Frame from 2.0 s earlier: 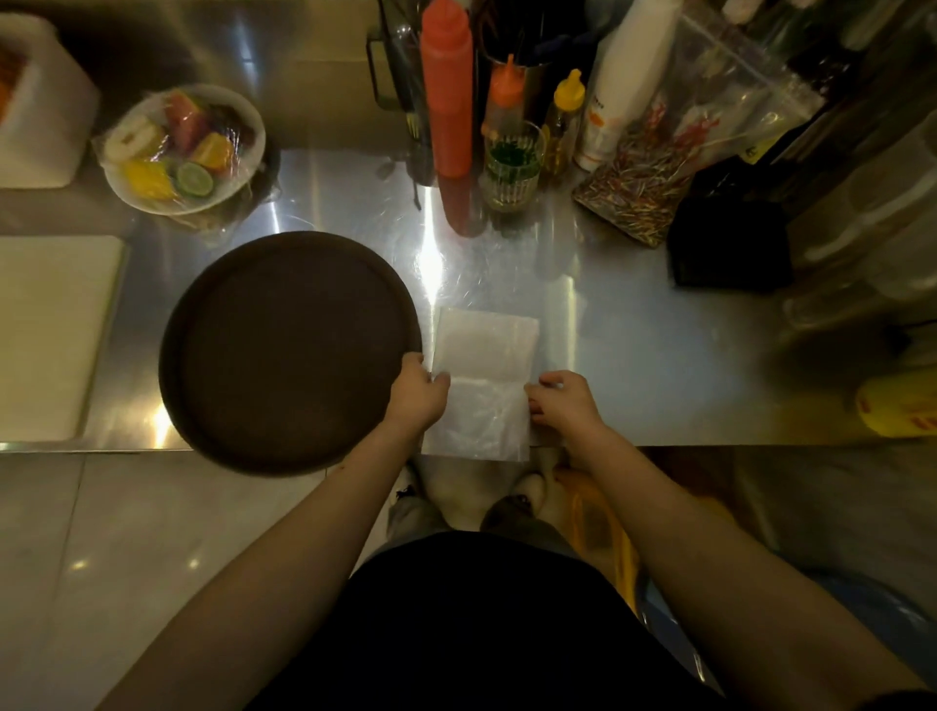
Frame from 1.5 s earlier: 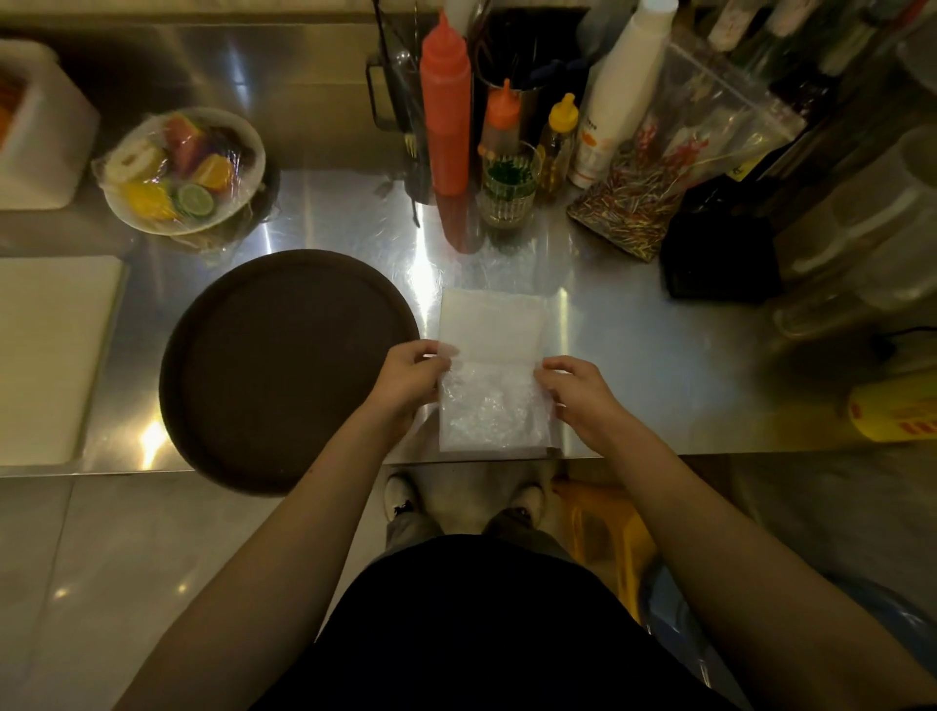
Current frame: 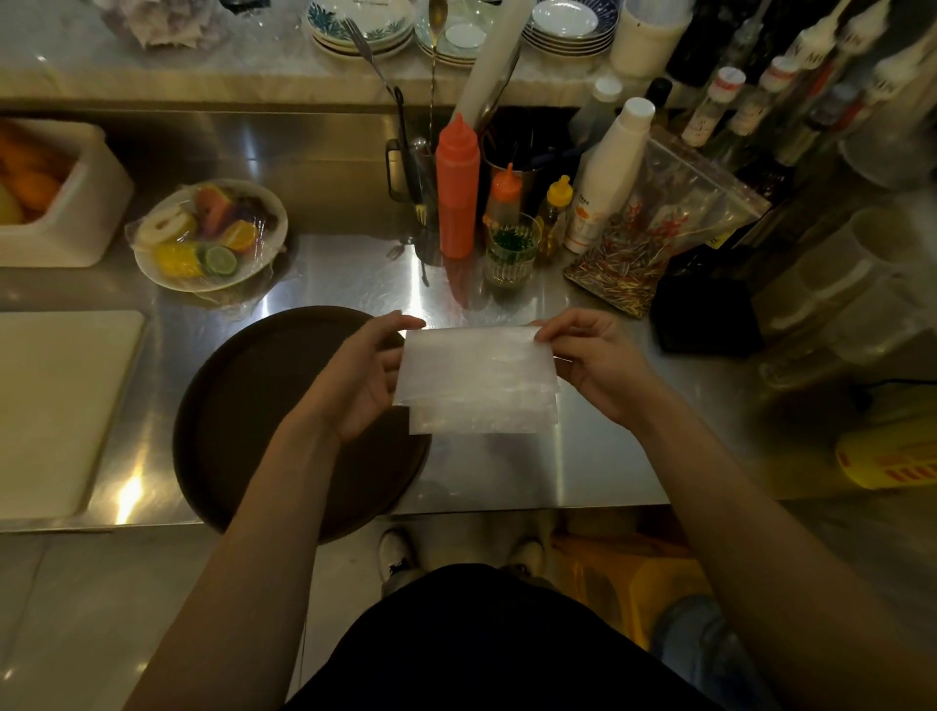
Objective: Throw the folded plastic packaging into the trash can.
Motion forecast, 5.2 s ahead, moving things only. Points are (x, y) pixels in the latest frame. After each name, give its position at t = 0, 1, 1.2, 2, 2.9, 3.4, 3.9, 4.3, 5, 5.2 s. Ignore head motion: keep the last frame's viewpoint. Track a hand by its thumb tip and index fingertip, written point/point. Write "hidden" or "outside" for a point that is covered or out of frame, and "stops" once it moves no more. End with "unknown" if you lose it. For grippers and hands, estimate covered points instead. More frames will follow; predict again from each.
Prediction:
translucent plastic packaging: (477, 377) (461, 346) (462, 339) (462, 348) (454, 315) (418, 310) (346, 338) (212, 444) outside outside
left hand: (413, 323)/(431, 329) (438, 349)/(440, 320) (438, 341)/(438, 314) (447, 317)/(442, 306) (406, 303)/(405, 284) (347, 321)/(354, 306) (276, 380)/(273, 356) (147, 530)/(105, 516) outside outside
right hand: (539, 345)/(536, 343) (499, 359)/(504, 318) (501, 350)/(508, 312) (492, 331)/(504, 283) (498, 292)/(499, 268) (448, 315)/(459, 279) (382, 348)/(381, 309) (262, 436)/(244, 387) outside outside

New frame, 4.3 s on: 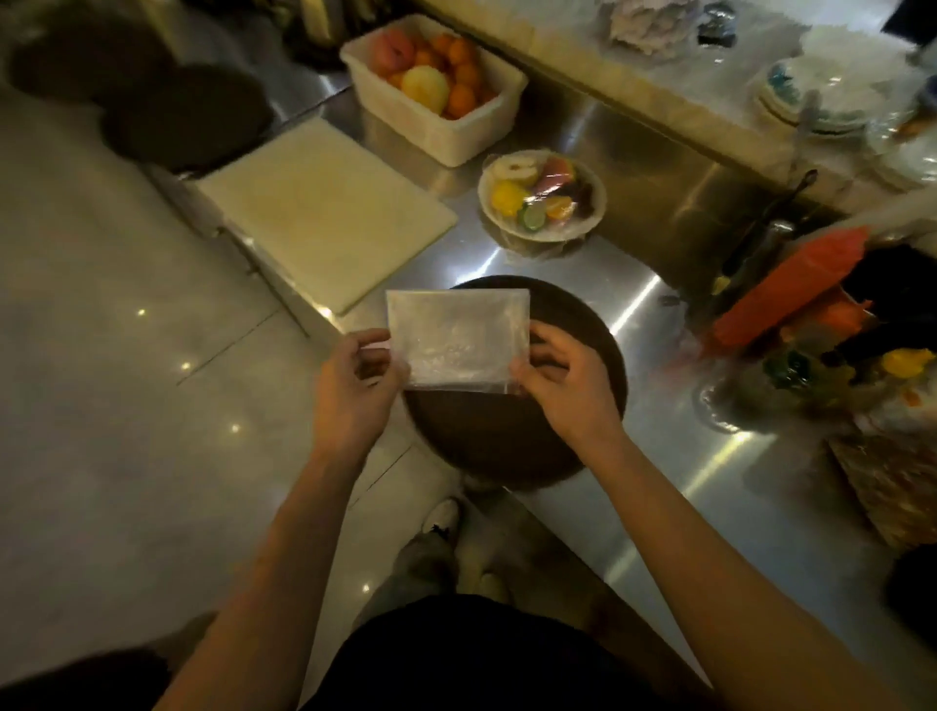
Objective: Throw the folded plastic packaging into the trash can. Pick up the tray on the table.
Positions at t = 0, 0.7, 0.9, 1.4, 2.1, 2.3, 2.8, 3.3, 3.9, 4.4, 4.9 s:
translucent plastic packaging: (458, 339) (24, 654) outside outside outside outside outside outside hidden hidden hidden
left hand: (404, 362)/(392, 333) outside outside outside outside outside outside outside/(10, 530) (442, 406)/(438, 371) (439, 346)/(433, 314) (437, 345)/(421, 315)
right hand: (512, 363)/(523, 320) (18, 661)/outside outside outside outside outside outside (69, 550)/(99, 473) (548, 438)/(583, 394) (567, 422)/(611, 403) (578, 425)/(615, 427)

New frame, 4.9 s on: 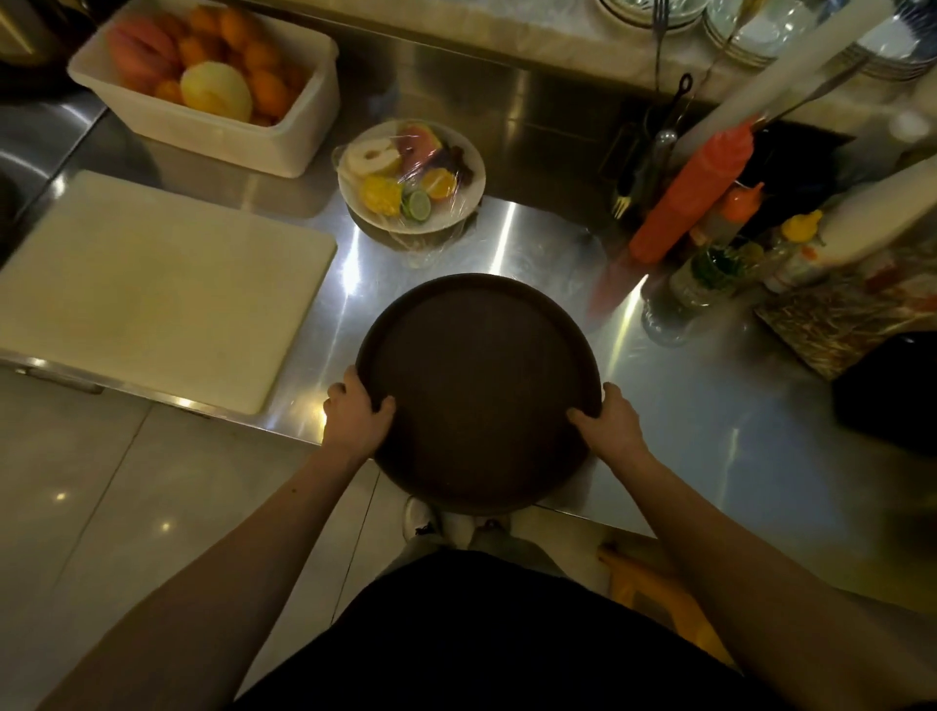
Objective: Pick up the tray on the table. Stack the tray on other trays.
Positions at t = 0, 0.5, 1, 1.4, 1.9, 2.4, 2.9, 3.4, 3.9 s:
round dark brown tray: (479, 393) (473, 396) (367, 399) (168, 464) outside outside outside outside outside
left hand: (394, 399)/(358, 372) (389, 395)/(334, 383) (238, 450)/(150, 460) outside outside outside outside outside outside
right hand: (569, 409)/(598, 392) (553, 378)/(592, 349) (448, 354)/(478, 305) (230, 394)/(269, 331) outside/(34, 334) outside outside outside outside

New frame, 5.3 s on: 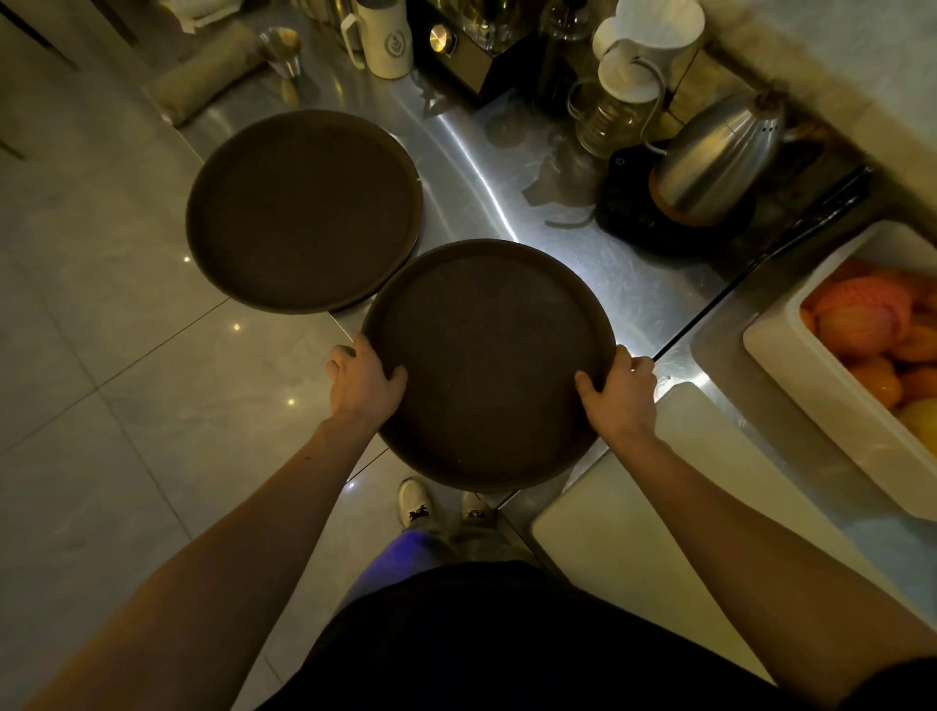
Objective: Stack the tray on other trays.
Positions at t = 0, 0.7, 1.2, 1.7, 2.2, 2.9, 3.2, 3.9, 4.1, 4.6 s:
round dark brown tray: (305, 211) (305, 211) (305, 211) (305, 211) (305, 214) (284, 197) (278, 193) (383, 299) (427, 329) (474, 372)
left hand: (401, 368)/(363, 337) (233, 350)/(211, 324) (67, 308)/(56, 280) (147, 235)/(130, 215) (214, 230)/(187, 215) (203, 191)/(161, 173) (194, 173)/(168, 144) (320, 241)/(320, 195) (368, 273)/(366, 225) (406, 328)/(394, 280)
right hand: (579, 370)/(614, 352) (362, 332)/(387, 284) (210, 294)/(240, 243) (292, 227)/(331, 187) (364, 228)/(401, 196) (343, 212)/(395, 176) (328, 225)/(394, 196) (406, 380)/(485, 390) (451, 410)/(528, 425) (501, 445)/(571, 457)

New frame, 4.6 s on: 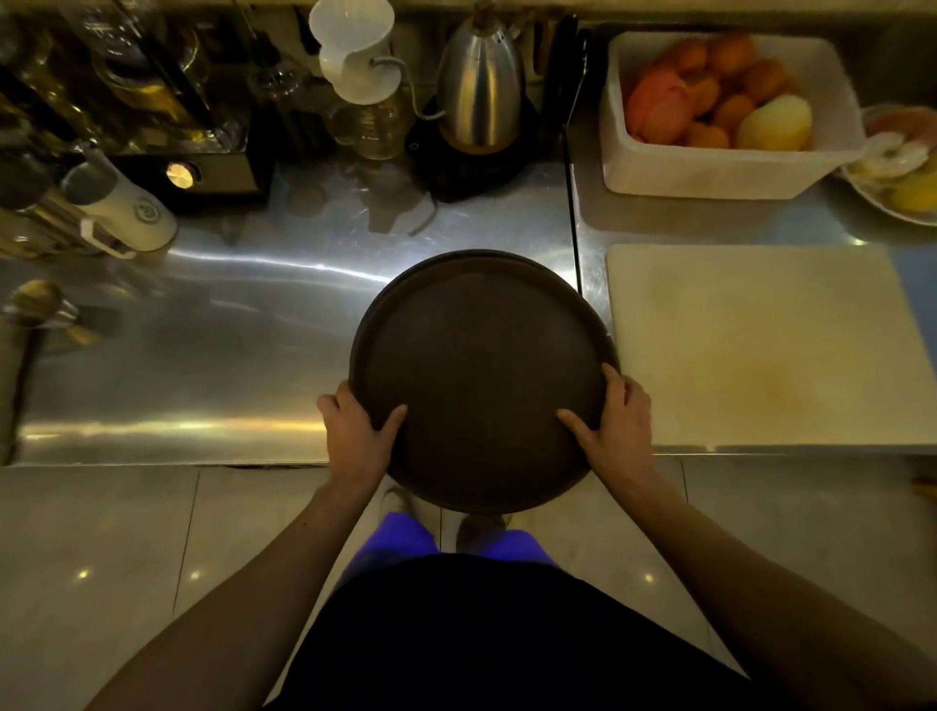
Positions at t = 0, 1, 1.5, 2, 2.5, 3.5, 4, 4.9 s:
round dark brown tray: (485, 384) (478, 377) (480, 374) (480, 375) (482, 376) (456, 322) (387, 242) (101, 32)
left hand: (407, 407)/(356, 383) (360, 399)/(348, 378) (363, 395)/(351, 374) (367, 395)/(353, 375) (386, 374)/(357, 379) (298, 307)/(293, 313) (158, 203)/(154, 209) outside
right hand: (559, 410)/(607, 367) (572, 405)/(608, 365) (589, 399)/(609, 362) (590, 394)/(605, 371) (604, 378)/(598, 394) (632, 321)/(620, 339) (632, 229)/(616, 244) outside

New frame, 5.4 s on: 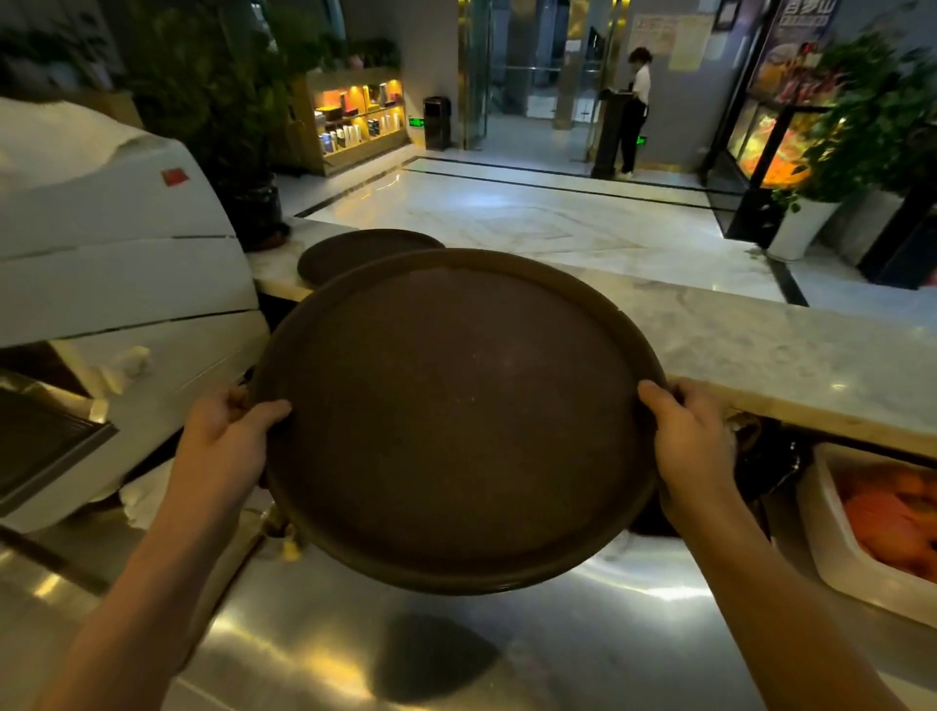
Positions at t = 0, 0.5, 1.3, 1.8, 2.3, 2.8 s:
round dark brown tray: (458, 416) (347, 293) (369, 206) (371, 245) (370, 258) (371, 260)
left hand: (283, 390)/(278, 400) (219, 261)/(214, 268) (289, 202)/(291, 208) (304, 237)/(302, 243) (303, 249)/(295, 255) (305, 251)/(297, 257)
right hand: (648, 377)/(634, 382) (481, 273)/(481, 291) (455, 203)/(457, 207) (445, 239)/(447, 247) (440, 250)/(442, 260) (440, 254)/(443, 257)

